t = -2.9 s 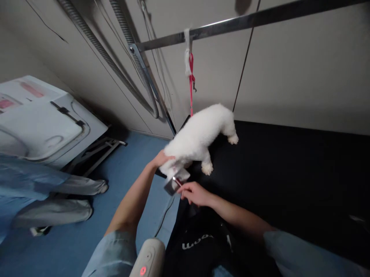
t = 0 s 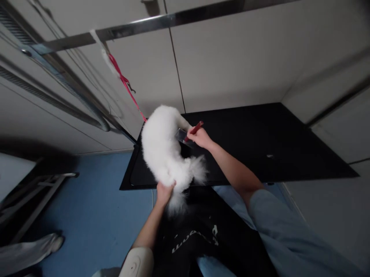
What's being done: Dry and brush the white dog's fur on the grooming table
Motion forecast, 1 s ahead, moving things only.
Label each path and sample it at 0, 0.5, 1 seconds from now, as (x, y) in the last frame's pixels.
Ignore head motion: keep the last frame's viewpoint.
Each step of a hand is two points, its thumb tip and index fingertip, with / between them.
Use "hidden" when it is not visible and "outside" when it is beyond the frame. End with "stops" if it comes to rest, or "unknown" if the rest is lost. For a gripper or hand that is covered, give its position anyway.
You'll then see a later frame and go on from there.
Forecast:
red-handled slicker brush: (187, 136) (167, 160) (167, 157)
left hand: (176, 181)/(174, 174) (174, 183)/(170, 179) (182, 185)/(182, 177)
right hand: (182, 144)/(181, 149) (164, 151)/(166, 152) (164, 149)/(167, 151)

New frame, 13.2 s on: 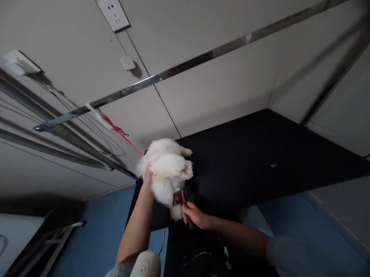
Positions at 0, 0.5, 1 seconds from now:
red-handled slicker brush: (181, 201) (198, 166) (192, 159)
white fluffy dog: (165, 169) (172, 168) (173, 166)
left hand: (153, 160)/(158, 160) (167, 136)/(169, 142) (189, 162)/(188, 163)
right hand: (180, 199)/(183, 205) (191, 164)/(192, 166) (190, 164)/(187, 164)

